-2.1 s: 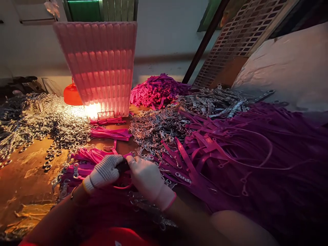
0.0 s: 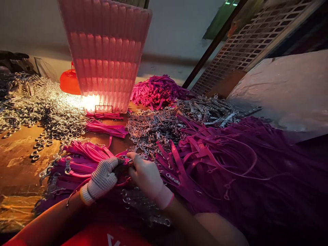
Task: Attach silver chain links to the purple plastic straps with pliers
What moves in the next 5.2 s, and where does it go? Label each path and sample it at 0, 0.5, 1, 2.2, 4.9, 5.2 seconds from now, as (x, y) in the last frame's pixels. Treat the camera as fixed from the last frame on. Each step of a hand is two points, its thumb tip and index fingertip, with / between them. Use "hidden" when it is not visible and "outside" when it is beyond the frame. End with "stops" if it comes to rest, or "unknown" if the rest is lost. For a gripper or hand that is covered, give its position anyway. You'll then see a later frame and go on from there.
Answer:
small black pliers: (120, 168) (123, 175) (126, 175) hidden (113, 152) (111, 147)
purple plastic strap: (85, 183) (85, 185) (84, 185) (95, 165) hidden hidden
silver chain link: (128, 161) (130, 169) (134, 168) (137, 157) stops
bunch of silver chain links: hidden hidden hidden hidden (172, 167) (166, 163)
left hand: (125, 168)/(128, 168) (124, 176)/(124, 178) (127, 176)/(129, 178) unknown
right hand: (131, 166)/(127, 155) (132, 173)/(127, 165) (135, 173)/(130, 164) (128, 186)/(137, 176) (193, 121)/(194, 123) (178, 172)/(179, 171)

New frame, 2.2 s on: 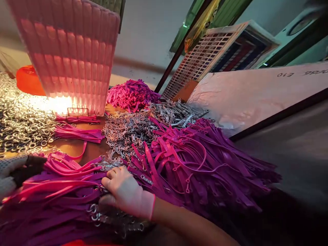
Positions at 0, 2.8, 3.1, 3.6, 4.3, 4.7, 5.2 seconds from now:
small black pliers: hidden (83, 163) (80, 158) (80, 176) (78, 201) (81, 198) (78, 181)
bunch of silver chain links: hidden (146, 169) (141, 166) (136, 158) (142, 172) stops
silver chain link: hidden hidden hidden (131, 164) (93, 195) (90, 194) (91, 180)
right hand: (97, 201)/(108, 187) (160, 125)/(161, 127) (150, 175)/(151, 173) (133, 168)/(131, 163) (95, 196)/(88, 185) (92, 194)/(83, 189) (90, 182)/(92, 183)

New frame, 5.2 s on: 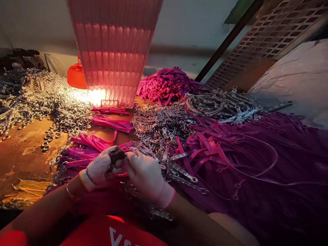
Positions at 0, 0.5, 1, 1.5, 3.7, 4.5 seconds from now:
small black pliers: (116, 157) (113, 144) (110, 133) (113, 167) (116, 166) (114, 162)
silver chain link: (127, 159) (139, 140) (129, 143) (122, 158) (124, 156) (128, 158)
purple plastic strap: hidden (112, 137) (108, 138) (97, 151) (106, 176) (107, 178)
left hand: (123, 155)/(121, 158) (134, 118)/(131, 117) (118, 130)/(115, 138) (117, 169)/(118, 173) (123, 167)/(125, 159) (122, 156)/(122, 160)
right hand: (126, 160)/(127, 162) (141, 141)/(137, 143) (130, 144)/(125, 141) (123, 161)/(119, 156) (124, 160)/(118, 154) (125, 162)/(125, 150)

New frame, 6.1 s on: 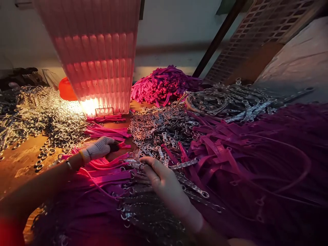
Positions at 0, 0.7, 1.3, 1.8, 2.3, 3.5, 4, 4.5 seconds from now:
small black pliers: hidden (98, 188) (106, 190) (109, 196) hidden (106, 180) (111, 181) (115, 184)
silver chain link: (135, 163) (118, 179) (121, 181) (123, 184) (140, 163) hidden hidden hidden
purple plastic strap: (112, 154) (90, 171) (100, 191) (100, 198) (99, 180) hidden hidden hidden
silver chain link: hidden hidden hidden hidden (150, 152) (131, 177) (125, 178) (128, 176)
right hand: (144, 165)/(138, 160) (120, 185)/(113, 177) (120, 189)/(116, 173) (120, 196)/(123, 190) (149, 157)/(152, 157) (122, 175)/(124, 164) (125, 171)/(126, 161) (133, 173)/(130, 162)

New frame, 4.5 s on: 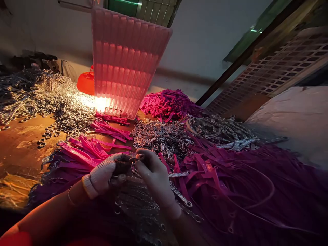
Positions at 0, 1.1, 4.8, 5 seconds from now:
small black pliers: (121, 166) (112, 160) hidden hidden
silver chain link: (133, 163) (118, 158) (136, 163) (135, 161)
left hand: (133, 170)/(135, 164) (121, 157)/(117, 164) (118, 119)/(117, 117) (118, 119)/(117, 116)
right hand: (137, 161)/(136, 152) (122, 158)/(123, 157) (127, 172)/(132, 180) (127, 172)/(132, 180)

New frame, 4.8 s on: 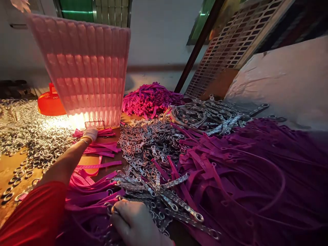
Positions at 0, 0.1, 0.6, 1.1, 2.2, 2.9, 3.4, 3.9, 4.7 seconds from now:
small black pliers: hidden hidden hidden hidden (85, 214) (91, 225) (44, 194) (75, 207) (81, 221)
silver chain link: (115, 208) (114, 205) (111, 203) (111, 209) (90, 218) (95, 222) (128, 195) (120, 203) hidden
purple plastic strap: (95, 133) (97, 132) (95, 132) (102, 155) (47, 222) (57, 223) (62, 225) (62, 225) hidden
silver chain link: hidden hidden hidden hidden hidden hidden hidden (157, 189) (124, 202)
left hand: (101, 134)/(99, 131) (101, 133)/(99, 131) (100, 131)/(98, 129) (119, 152)/(119, 150) (91, 214)/(94, 218) (95, 221)/(96, 231) (47, 204)/(57, 186) (80, 203)/(94, 193) (90, 212)/(88, 226)
right hand: (113, 213)/(121, 224) (114, 213)/(122, 224) (114, 208)/(120, 221) (113, 204)/(117, 219) (104, 211)/(101, 202) (105, 222)/(106, 220) (133, 204)/(135, 197) (163, 198)/(159, 199) (103, 222)/(96, 204)

